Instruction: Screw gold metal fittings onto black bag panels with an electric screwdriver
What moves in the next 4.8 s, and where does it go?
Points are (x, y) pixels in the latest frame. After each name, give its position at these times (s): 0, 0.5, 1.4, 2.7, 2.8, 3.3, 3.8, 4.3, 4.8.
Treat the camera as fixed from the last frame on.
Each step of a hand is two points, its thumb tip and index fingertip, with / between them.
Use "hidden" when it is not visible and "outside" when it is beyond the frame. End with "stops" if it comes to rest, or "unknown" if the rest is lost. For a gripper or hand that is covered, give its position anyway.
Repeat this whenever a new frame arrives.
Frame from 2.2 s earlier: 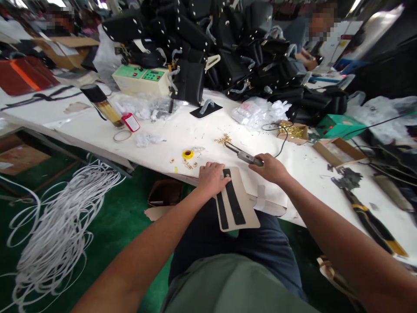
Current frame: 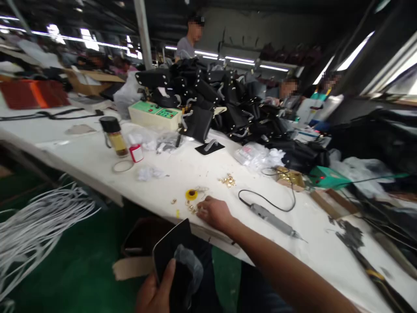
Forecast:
black bag panel with beige back and wrapped handle: (175, 265) (192, 263) (229, 260) (239, 254) (240, 253) (252, 258) (264, 274) (260, 260) (252, 254)
gold metal handle fitting: hidden (207, 203) (235, 249) (240, 246) (241, 247) hidden hidden hidden hidden
right hand: (201, 213)/(199, 209) (208, 205)/(205, 205) (237, 255)/(236, 258) (237, 274)/(239, 249) (237, 286)/(241, 249) (251, 268)/(248, 248) (276, 244)/(256, 248) (271, 242)/(256, 243) (252, 234)/(251, 241)

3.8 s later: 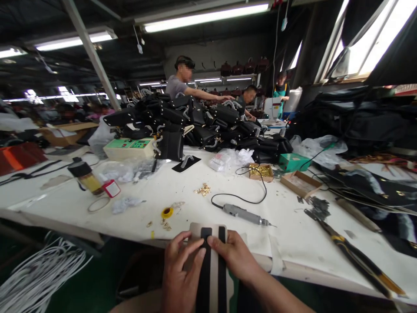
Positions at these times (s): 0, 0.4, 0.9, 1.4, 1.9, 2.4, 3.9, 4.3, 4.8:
black bag panel with beige back and wrapped handle: (210, 271) (211, 260) (210, 258) (213, 285) (215, 287) (217, 284) (216, 276) (216, 268) (216, 256)
left hand: (199, 254)/(198, 245) (208, 241)/(206, 235) (206, 240)/(206, 235) (214, 245)/(212, 239) (215, 245)/(213, 240) (214, 246)/(209, 231) (217, 240)/(215, 236) (216, 242)/(213, 237) unknown
right hand: (209, 240)/(204, 250) (210, 239)/(208, 246) (205, 238)/(211, 245) (216, 243)/(221, 247) (219, 241)/(222, 245) (219, 241)/(222, 243) (290, 199)/(290, 199) (285, 197)/(288, 199) (285, 196)/(285, 199)

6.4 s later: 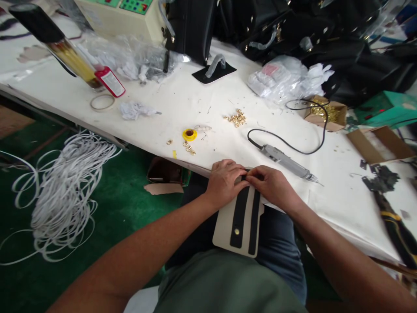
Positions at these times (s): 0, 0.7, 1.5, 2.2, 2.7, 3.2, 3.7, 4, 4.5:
grey electric screwdriver: (288, 163) (288, 163) (288, 163) (328, 145) (300, 151) (297, 154) (294, 152) (293, 154) (315, 157)
right hand: (248, 177)/(248, 181) (248, 179)/(250, 180) (282, 165)/(287, 157) (281, 146)/(288, 153) (259, 152)/(267, 161) (251, 158)/(257, 164) (255, 159)/(264, 166) (254, 157)/(261, 169) (272, 153)/(270, 157)

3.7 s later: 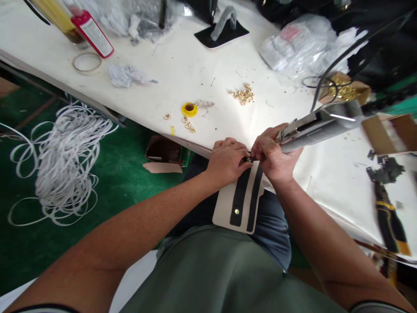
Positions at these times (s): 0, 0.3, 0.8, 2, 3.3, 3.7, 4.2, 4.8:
grey electric screwdriver: (311, 130) (307, 132) (329, 133) (296, 150) stops
black bag panel with beige back and wrapped handle: (239, 195) (238, 194) (239, 193) (244, 209) (260, 197) (266, 201) (267, 202) (266, 215)
left hand: (252, 165)/(248, 160) (252, 165)/(248, 159) (251, 166)/(248, 159) (251, 179)/(246, 164) (260, 197)/(263, 187) (265, 195)/(263, 192) (269, 197)/(267, 194) (266, 183)/(261, 177)
right hand: (261, 138)/(270, 147) (261, 136)/(266, 151) (285, 129)/(279, 137) (251, 210)/(250, 205) (271, 195)/(275, 191) (280, 203)/(274, 193) (276, 200)/(278, 197) (303, 207)/(308, 195)

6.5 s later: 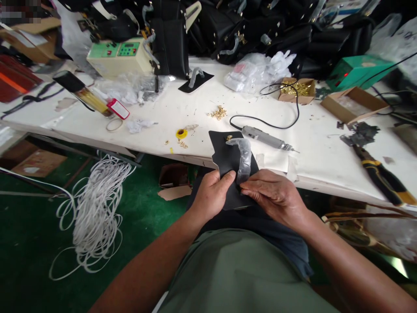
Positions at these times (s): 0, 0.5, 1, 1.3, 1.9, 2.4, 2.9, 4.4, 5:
black bag panel with beige back and wrapped handle: (233, 170) (231, 163) (240, 179) (246, 174) (247, 178) (251, 178) (264, 171) (244, 193) (241, 190)
gold metal handle fitting: (229, 137) (225, 131) (240, 171) (246, 170) (239, 172) (242, 170) (268, 170) (258, 166) (255, 166)
left hand: (237, 173)/(234, 182) (234, 175)/(236, 181) (238, 177)/(239, 171) (252, 175)/(251, 168) (247, 179)/(241, 171) (246, 176)/(241, 171) (255, 180)/(260, 174) (247, 169)/(240, 184) (248, 166)/(239, 180)
right hand: (247, 193)/(239, 191) (258, 195)/(258, 182) (259, 180)/(256, 179) (262, 178)/(259, 176) (264, 187)/(265, 187) (269, 189)/(269, 186) (266, 179)/(273, 180) (262, 171)/(252, 170) (258, 172)/(253, 169)

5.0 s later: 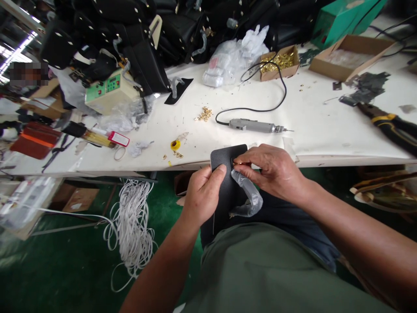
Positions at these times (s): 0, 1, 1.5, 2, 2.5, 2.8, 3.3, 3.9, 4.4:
grey electric screwdriver: (255, 126) (255, 126) (255, 126) (255, 126) (255, 126) (255, 126) (255, 126) (244, 104) (227, 118)
black bag panel with beige back and wrapped handle: (225, 191) (229, 199) (222, 173) (219, 175) (223, 187) (224, 186) (226, 181) stops
small gold screw: hidden hidden hidden (211, 161) (217, 158) (219, 158) (223, 156) stops
left hand: (226, 166)/(224, 181) (227, 167)/(225, 181) (223, 172)/(231, 168) (209, 168)/(198, 155) (213, 165)/(200, 153) (218, 164)/(213, 153) (226, 159)/(223, 154) stops
right hand: (237, 169)/(235, 167) (240, 169)/(237, 169) (222, 191)/(221, 159) (225, 168)/(216, 165) (224, 164)/(236, 172) (228, 162)/(237, 172) (241, 140)/(247, 139) (236, 111)/(234, 116) (223, 99)/(213, 118)

